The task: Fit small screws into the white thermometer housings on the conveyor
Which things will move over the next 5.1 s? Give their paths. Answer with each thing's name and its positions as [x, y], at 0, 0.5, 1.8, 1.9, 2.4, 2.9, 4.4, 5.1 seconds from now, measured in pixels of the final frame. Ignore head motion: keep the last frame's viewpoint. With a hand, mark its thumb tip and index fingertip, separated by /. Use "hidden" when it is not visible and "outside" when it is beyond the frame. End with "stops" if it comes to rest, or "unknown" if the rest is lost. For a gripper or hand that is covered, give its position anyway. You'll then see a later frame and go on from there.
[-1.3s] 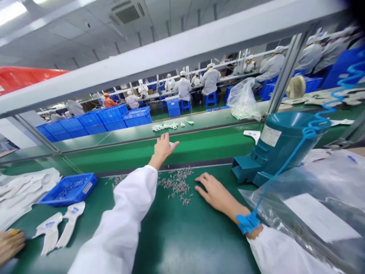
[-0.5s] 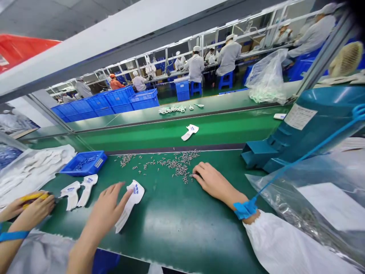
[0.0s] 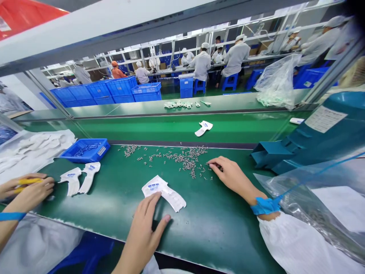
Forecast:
white thermometer housing: [164, 192] [168, 189] [172, 194] [173, 194] [173, 194] [174, 194] [173, 195] [168, 200]
left hand: [164, 215]/[162, 194] [190, 212]/[173, 181] [201, 220]/[177, 180] [201, 219]/[178, 180] [199, 220]/[176, 180] [200, 220]/[177, 180] [200, 222]/[179, 182] [190, 231]/[176, 184]
right hand: [211, 164]/[208, 165] [203, 171]/[201, 171] [179, 198]/[179, 199] [179, 199]/[180, 197] [214, 180]/[210, 178] [197, 191]/[195, 195] [182, 197]/[182, 198] [184, 185]/[189, 183]

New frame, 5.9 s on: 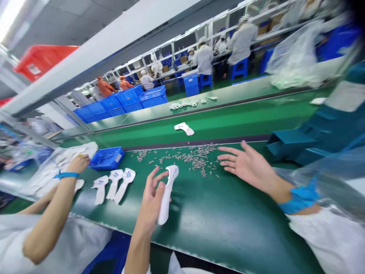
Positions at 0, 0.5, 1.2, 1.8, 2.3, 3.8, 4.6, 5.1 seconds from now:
white thermometer housing: [168, 192] [175, 156] [179, 118] [238, 119] stops
white thermometer housing: [125, 184] [125, 184] [125, 184] [125, 184] [148, 193] [182, 194] stops
small metal screw: hidden hidden hidden hidden [223, 168] [214, 164] stops
left hand: [163, 180]/[158, 169] [167, 149]/[169, 141] [183, 123]/[180, 121] [127, 182]/[124, 177] [146, 211]/[143, 195] [213, 166]/[214, 166] [214, 162]/[218, 169] [217, 165]/[215, 167]
right hand: [239, 141]/[218, 150] [220, 168]/[213, 167] [223, 162]/[221, 166] [223, 166]/[219, 165] [225, 168]/[223, 167] [214, 160]/[215, 154] [217, 165]/[224, 158] [218, 166]/[224, 159]

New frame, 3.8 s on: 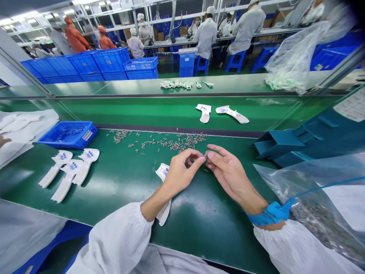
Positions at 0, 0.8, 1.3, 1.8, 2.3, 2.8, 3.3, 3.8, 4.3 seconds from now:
white thermometer housing: [164, 190] [164, 190] [164, 190] [164, 190] [164, 190] [164, 190] [158, 195] [159, 200] [161, 201]
small metal screw: [205, 157] [207, 158] [208, 158] [206, 161] [206, 163] outside hidden hidden hidden
left hand: [204, 158]/[205, 159] [209, 156]/[210, 164] [213, 160]/[208, 161] [205, 159]/[206, 169] [207, 158]/[195, 171] [188, 173]/[190, 176] [167, 198]/[171, 200] [153, 188]/[160, 192] [154, 183]/[159, 188]
right hand: [208, 153]/[208, 145] [210, 159]/[220, 152] [211, 160]/[220, 154] [209, 163]/[215, 159] [211, 167]/[212, 175] outside unknown

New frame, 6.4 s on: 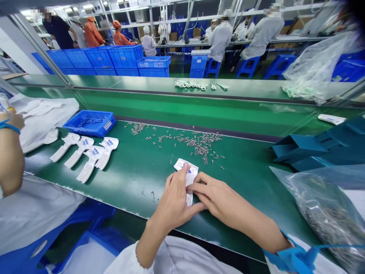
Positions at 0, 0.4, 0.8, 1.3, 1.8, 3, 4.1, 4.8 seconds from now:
white thermometer housing: [189, 179] [191, 178] [192, 177] [190, 178] [193, 181] [190, 180] [209, 183] [227, 195]
left hand: [208, 204]/[188, 164] [205, 202]/[194, 166] [206, 202]/[195, 167] [208, 204]/[192, 165] [215, 221]/[198, 168] [214, 217]/[198, 168] [198, 179]/[191, 158] [181, 190]/[185, 169]
right hand: [198, 191]/[187, 194] [206, 198]/[191, 198] [204, 190]/[193, 192] [226, 158]/[224, 159] [196, 193]/[196, 200] [196, 193]/[200, 199] [229, 147]/[225, 149] [230, 146]/[226, 149]

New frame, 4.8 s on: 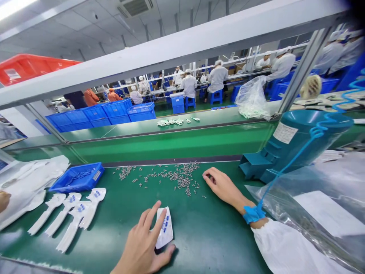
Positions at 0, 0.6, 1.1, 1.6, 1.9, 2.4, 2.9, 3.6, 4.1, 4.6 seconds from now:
white thermometer housing: [164, 229] [169, 152] [171, 146] [161, 159] stops
white thermometer housing: [92, 206] [92, 206] [92, 206] [93, 209] [106, 212] [143, 217] [153, 216] [174, 217] [186, 223] [188, 229]
white thermometer housing: [74, 225] [74, 225] [74, 225] [77, 221] [93, 222] [130, 223] [132, 235] [140, 220] stops
white thermometer housing: [63, 213] [63, 213] [63, 213] [69, 209] [79, 213] [115, 208] stops
left hand: [167, 235]/[166, 209] [177, 159]/[170, 144] [178, 153]/[173, 147] [96, 206]/[78, 203] [107, 210]/[93, 204] [142, 219]/[129, 203] [169, 252]/[164, 218] [184, 251]/[183, 218] [195, 248]/[190, 216] [199, 256]/[190, 217]
right hand: [205, 175]/[204, 178] [205, 175]/[204, 178] [203, 186]/[201, 177] [192, 182]/[189, 166] [189, 180]/[190, 168] [166, 168]/[170, 159] [196, 182]/[194, 170] [193, 188]/[188, 177] [215, 176]/[212, 170] [219, 175]/[215, 173]

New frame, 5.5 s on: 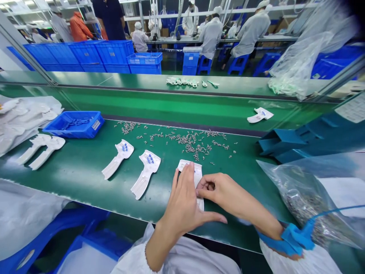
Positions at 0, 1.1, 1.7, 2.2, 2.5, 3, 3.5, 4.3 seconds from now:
left hand: [228, 227]/[193, 165] [228, 223]/[200, 166] [226, 217]/[200, 165] [221, 210]/[200, 166] [224, 213]/[200, 167] [227, 219]/[199, 166] [227, 219]/[199, 166] unknown
right hand: [196, 191]/[200, 197] [197, 184]/[203, 191] [201, 187]/[207, 196] [200, 186]/[199, 192] [201, 186]/[204, 197] [200, 185]/[203, 194] [200, 186]/[202, 194] [200, 187]/[202, 190]

